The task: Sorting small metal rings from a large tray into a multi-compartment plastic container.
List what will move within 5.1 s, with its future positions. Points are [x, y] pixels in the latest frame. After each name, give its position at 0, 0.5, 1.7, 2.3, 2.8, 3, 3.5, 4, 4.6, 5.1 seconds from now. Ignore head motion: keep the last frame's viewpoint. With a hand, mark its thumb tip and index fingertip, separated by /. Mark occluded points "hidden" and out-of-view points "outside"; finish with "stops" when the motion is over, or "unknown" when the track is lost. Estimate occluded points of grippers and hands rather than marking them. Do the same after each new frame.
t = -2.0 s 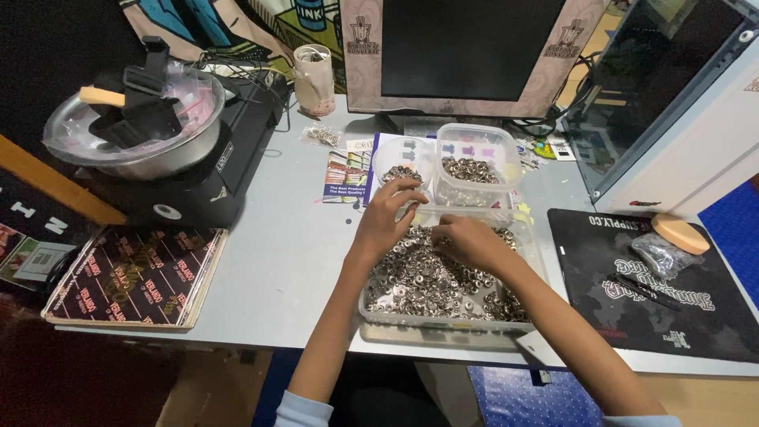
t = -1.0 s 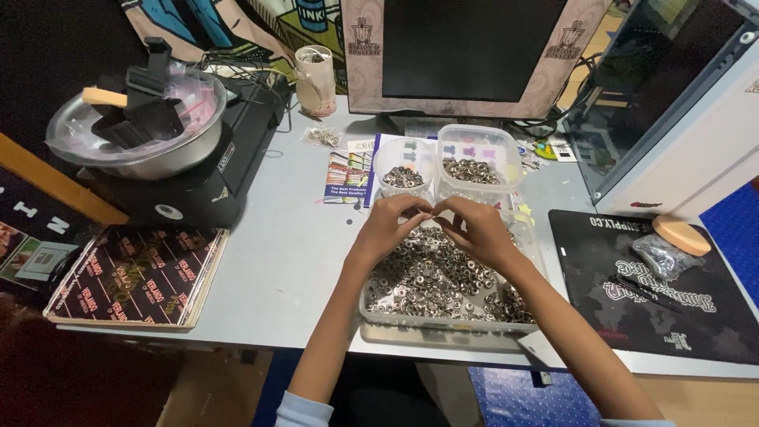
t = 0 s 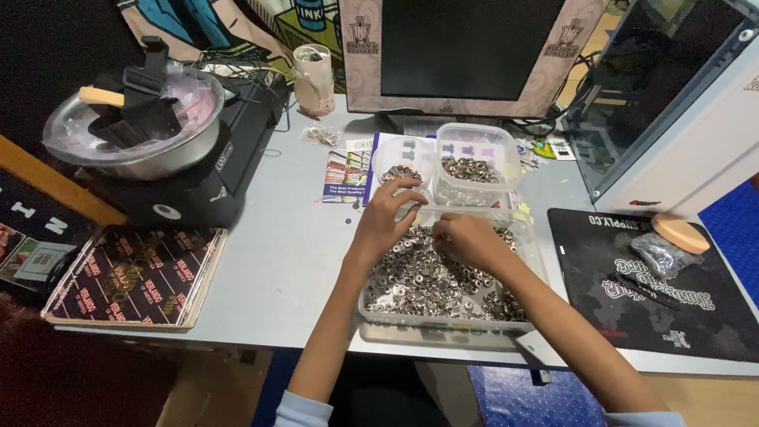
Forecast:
left hand: [417, 208]/[426, 205] [429, 214]/[435, 206] [401, 188]/[405, 164] [417, 202]/[424, 196] [417, 205]/[423, 200] [418, 207]/[425, 201] [433, 222]/[437, 207] [425, 215]/[427, 207] [398, 188]/[396, 161] [414, 200]/[424, 186]
right hand: [440, 246]/[437, 241] [437, 211]/[434, 207] [435, 248]/[431, 242] [437, 250]/[430, 246] [444, 250]/[442, 249] [445, 245]/[438, 243] [441, 222]/[433, 211] [441, 220]/[436, 207] [441, 246]/[426, 233] [434, 267]/[424, 254]

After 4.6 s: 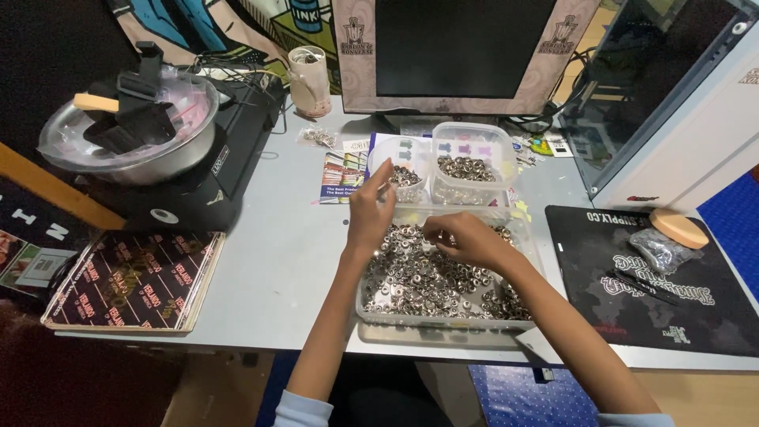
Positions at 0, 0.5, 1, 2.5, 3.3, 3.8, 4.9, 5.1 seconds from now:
small metal ring: hidden hidden [434, 225] [457, 201] hidden hidden hidden hidden
left hand: [394, 188]/[392, 161] [411, 200]/[420, 185] [420, 213]/[427, 205] [418, 251]/[417, 241] [421, 236]/[421, 228] [425, 309]/[396, 281] [425, 249]/[432, 236] [428, 255]/[433, 243]
right hand: [439, 246]/[423, 233] [431, 266]/[422, 254] [443, 232]/[433, 225] [458, 203]/[453, 197] [446, 242]/[438, 227] [458, 301]/[446, 279] [461, 233]/[447, 228] [450, 247]/[444, 245]

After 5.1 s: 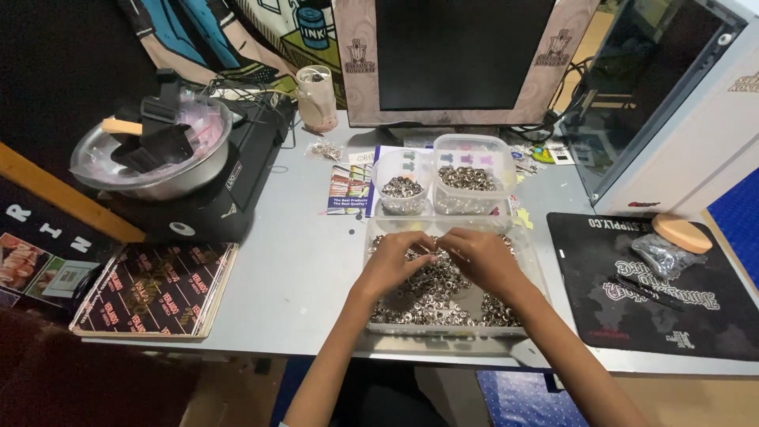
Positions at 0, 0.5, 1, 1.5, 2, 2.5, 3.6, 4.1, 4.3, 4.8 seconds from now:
small metal ring: [435, 249] [438, 250] [399, 191] hidden hidden hidden hidden hidden hidden hidden
small metal ring: hidden hidden hidden hidden hidden hidden [429, 250] [426, 216] [427, 217] hidden
left hand: [429, 261]/[434, 250] [434, 255]/[436, 247] [400, 196]/[401, 190] [412, 199]/[417, 193] [423, 219]/[427, 213] [422, 218]/[425, 214] [426, 217]/[430, 213] [425, 220]/[427, 210] [425, 225]/[424, 216] [413, 182]/[412, 162]
right hand: [451, 253]/[445, 251] [445, 256]/[442, 243] [432, 274]/[425, 259] [445, 278]/[436, 271] [445, 283]/[439, 275] [427, 280]/[428, 275] [431, 256]/[425, 249] [437, 221]/[434, 213] [436, 221]/[433, 215] [432, 260]/[426, 252]

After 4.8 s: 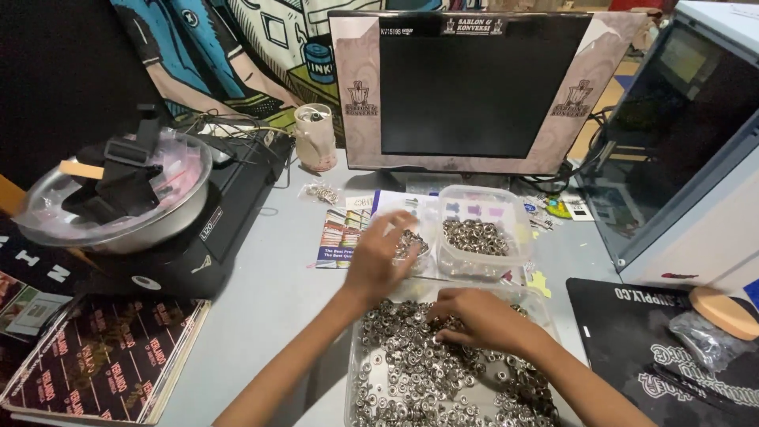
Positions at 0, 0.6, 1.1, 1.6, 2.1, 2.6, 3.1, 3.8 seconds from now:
small metal ring: hidden [429, 315] [449, 277] [429, 250] hidden hidden hidden hidden
small metal ring: hidden hidden hidden hidden hidden [435, 302] [451, 277] hidden
left hand: [418, 244]/[418, 221] [439, 281]/[450, 276] [448, 284]/[453, 267] [425, 258]/[430, 249] [427, 257]/[430, 244] [443, 278]/[444, 267] [445, 280]/[450, 273] [409, 245]/[413, 237]
right hand: [438, 336]/[431, 324] [434, 320]/[426, 314] [450, 290]/[457, 277] [432, 332]/[426, 325] [442, 362]/[439, 354] [436, 305]/[435, 304] [452, 285]/[455, 273] [457, 319]/[443, 317]

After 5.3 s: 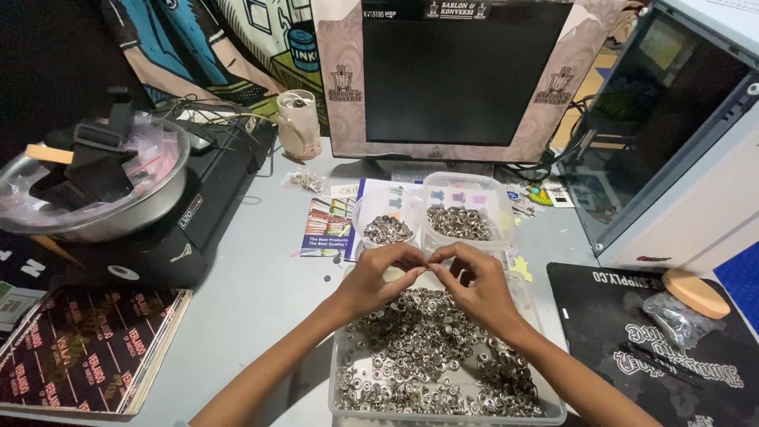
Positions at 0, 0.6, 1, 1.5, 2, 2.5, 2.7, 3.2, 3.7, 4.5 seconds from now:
small metal ring: [427, 266] [428, 269] [427, 272] [423, 269] [427, 276] [473, 221] [474, 225] hidden hidden hidden
small metal ring: hidden hidden hidden hidden hidden hidden hidden hidden [437, 287] [398, 243]
left hand: [425, 271]/[427, 261] [426, 277]/[427, 264] [427, 281]/[427, 265] [422, 278]/[423, 261] [422, 283]/[422, 271] [417, 279]/[418, 268] [410, 262]/[412, 255] [407, 259]/[419, 254] [428, 279]/[433, 269] [397, 245]/[404, 239]
right hand: [433, 267]/[430, 262] [432, 266]/[430, 263] [428, 271]/[429, 267] [431, 271]/[430, 267] [430, 275]/[428, 272] [480, 232]/[473, 220] [481, 232]/[473, 221] [454, 327]/[443, 318] [444, 292]/[434, 283] [428, 285]/[421, 282]

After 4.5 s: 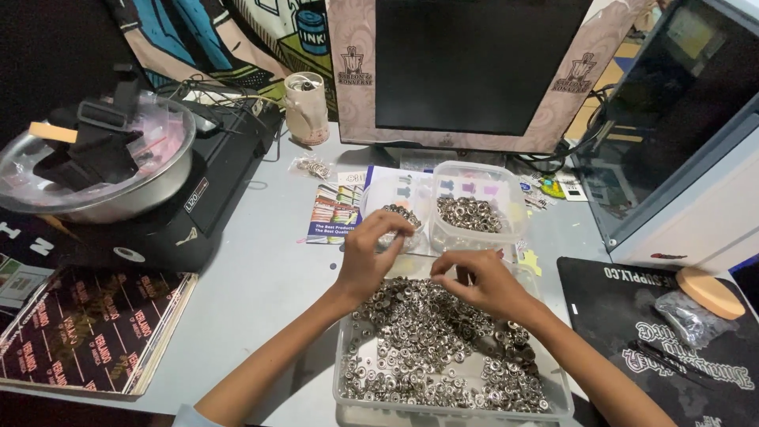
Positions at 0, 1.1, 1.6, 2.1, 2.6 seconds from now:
small metal ring: hidden [432, 297] [441, 270] [418, 244] hidden
left hand: [405, 236]/[413, 230] [422, 259]/[430, 254] [435, 269]/[436, 264] [420, 248]/[412, 247] [409, 228]/[407, 213]
right hand: [436, 278]/[429, 274] [434, 298]/[428, 292] [444, 277]/[445, 270] [438, 303]/[432, 294] [438, 326]/[429, 317]

